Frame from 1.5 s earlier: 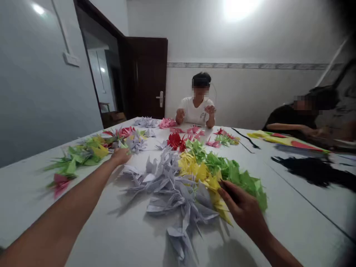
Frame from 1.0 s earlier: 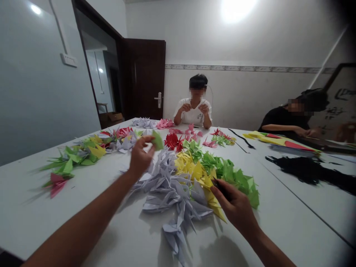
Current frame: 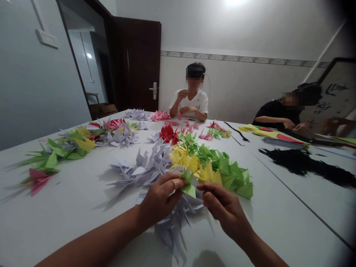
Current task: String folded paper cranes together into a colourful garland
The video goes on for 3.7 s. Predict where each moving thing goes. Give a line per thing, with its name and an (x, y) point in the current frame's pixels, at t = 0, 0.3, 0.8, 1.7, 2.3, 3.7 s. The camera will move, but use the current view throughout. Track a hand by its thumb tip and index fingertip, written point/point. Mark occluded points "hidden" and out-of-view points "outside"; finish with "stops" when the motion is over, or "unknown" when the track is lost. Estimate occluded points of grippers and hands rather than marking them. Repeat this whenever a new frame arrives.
green paper crane: (189, 184) (188, 193) (192, 200) (179, 172) (184, 178) (150, 166)
black thread snips: (214, 194) (211, 197) (206, 202) (208, 197) (203, 202) (218, 186)
left hand: (181, 189)/(189, 184) (181, 191)/(192, 183) (186, 200)/(201, 189) (183, 182)/(182, 174) (189, 187)/(188, 179) (135, 150)/(136, 142)
right hand: (202, 193)/(196, 190) (194, 199)/(199, 216) (194, 199)/(194, 209) (198, 192)/(198, 204) (191, 200)/(193, 211) (210, 184)/(209, 180)

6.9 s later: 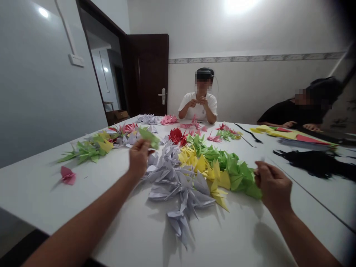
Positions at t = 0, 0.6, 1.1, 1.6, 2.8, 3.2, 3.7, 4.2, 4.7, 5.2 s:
green paper crane: (149, 137) (190, 167) (198, 181) (203, 182) (215, 184) (213, 180) (210, 177) (199, 174) (204, 177) (203, 177)
black thread snips: (260, 177) (209, 190) (217, 190) (215, 190) hidden hidden hidden (220, 184) stops
left hand: (149, 139)/(149, 141) (195, 169)/(193, 167) (193, 181)/(199, 185) (199, 189)/(204, 196) (199, 194)/(219, 187) (197, 190)/(214, 180) (198, 187)/(210, 178) (192, 182)/(196, 165) (197, 184)/(203, 171) (198, 185)/(204, 172)
right hand: (256, 162)/(254, 165) (202, 188)/(199, 191) (209, 187)/(206, 187) (207, 187)/(205, 192) (205, 181)/(213, 198) (205, 182)/(215, 199) (205, 182)/(211, 198) (209, 182)/(207, 178) (209, 182)/(208, 178) (208, 181)/(206, 181)

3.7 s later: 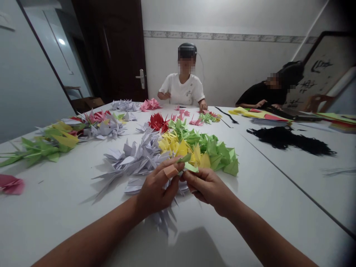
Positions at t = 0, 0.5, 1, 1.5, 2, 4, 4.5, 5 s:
green paper crane: (188, 164) (177, 162) (182, 165) (181, 164) (181, 164) hidden hidden hidden
pink paper crane: (11, 185) (11, 185) (11, 185) (11, 185) (11, 185) (11, 185) (47, 173) (86, 160)
black thread snips: hidden (198, 170) (198, 169) (198, 169) (198, 168) (236, 150) (233, 151) (230, 152)
left hand: (175, 176)/(187, 166) (171, 172)/(173, 152) (176, 173)/(181, 159) (176, 174)/(181, 159) (176, 174)/(182, 159) (166, 168)/(175, 166) (42, 165)/(42, 153) unknown
right hand: (182, 170)/(190, 185) (187, 170)/(185, 165) (187, 169)/(187, 165) (186, 169)/(184, 169) (186, 169)/(185, 167) (225, 146)/(227, 146) unknown

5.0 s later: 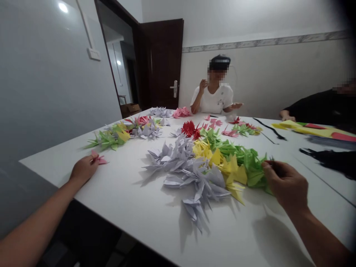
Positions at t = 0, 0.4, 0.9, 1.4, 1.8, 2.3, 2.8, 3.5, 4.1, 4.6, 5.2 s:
pink paper crane: (148, 149) (171, 145) (216, 158) (216, 161) (217, 164) (218, 164) (211, 153) (215, 157) (215, 156) (215, 157) (213, 155)
black thread snips: (276, 167) (262, 167) (230, 182) (228, 181) (227, 181) (229, 182) (238, 177) (230, 181) stops
right hand: (263, 163)/(265, 163) (251, 163)/(249, 160) (221, 181)/(217, 173) (221, 180)/(217, 177) (222, 180)/(219, 182) (223, 179)/(217, 178) (228, 175)/(223, 170) (221, 179)/(215, 173) (222, 180)/(215, 171) (222, 180)/(215, 176) (224, 180)/(219, 173)

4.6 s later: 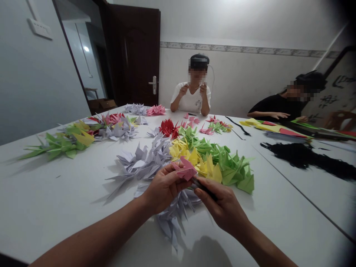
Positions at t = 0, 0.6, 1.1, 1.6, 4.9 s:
pink paper crane: (186, 170) (185, 167) (196, 177) (243, 109) hidden
black thread snips: (206, 190) (207, 189) (216, 191) (260, 127) hidden
left hand: (189, 171)/(183, 171) (187, 169)/(183, 170) (193, 181)/(186, 160) (179, 178)/(182, 160) (96, 146)/(88, 133)
right hand: (197, 189)/(190, 185) (199, 189)/(195, 181) (201, 186)/(201, 184) (236, 125)/(244, 126) unknown

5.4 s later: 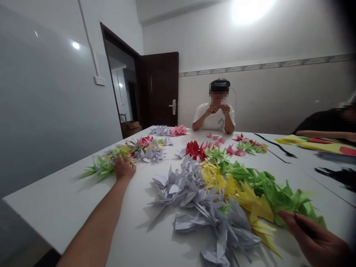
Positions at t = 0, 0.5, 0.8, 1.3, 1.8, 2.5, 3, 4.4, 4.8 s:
yellow paper crane: (127, 156) (141, 167) (145, 170) (249, 209) (251, 223) (255, 223) (248, 227) (245, 219) (248, 222)
black thread snips: hidden (294, 227) (295, 229) (303, 238) (285, 251) (285, 263) (282, 260) outside outside
left hand: (135, 164)/(129, 155) (145, 171)/(144, 162) (147, 176)/(147, 165) (236, 222)/(254, 233) (245, 260)/(249, 244) (242, 243)/(250, 222) (234, 237)/(236, 209) (235, 225)/(237, 212) (237, 231)/(245, 219)

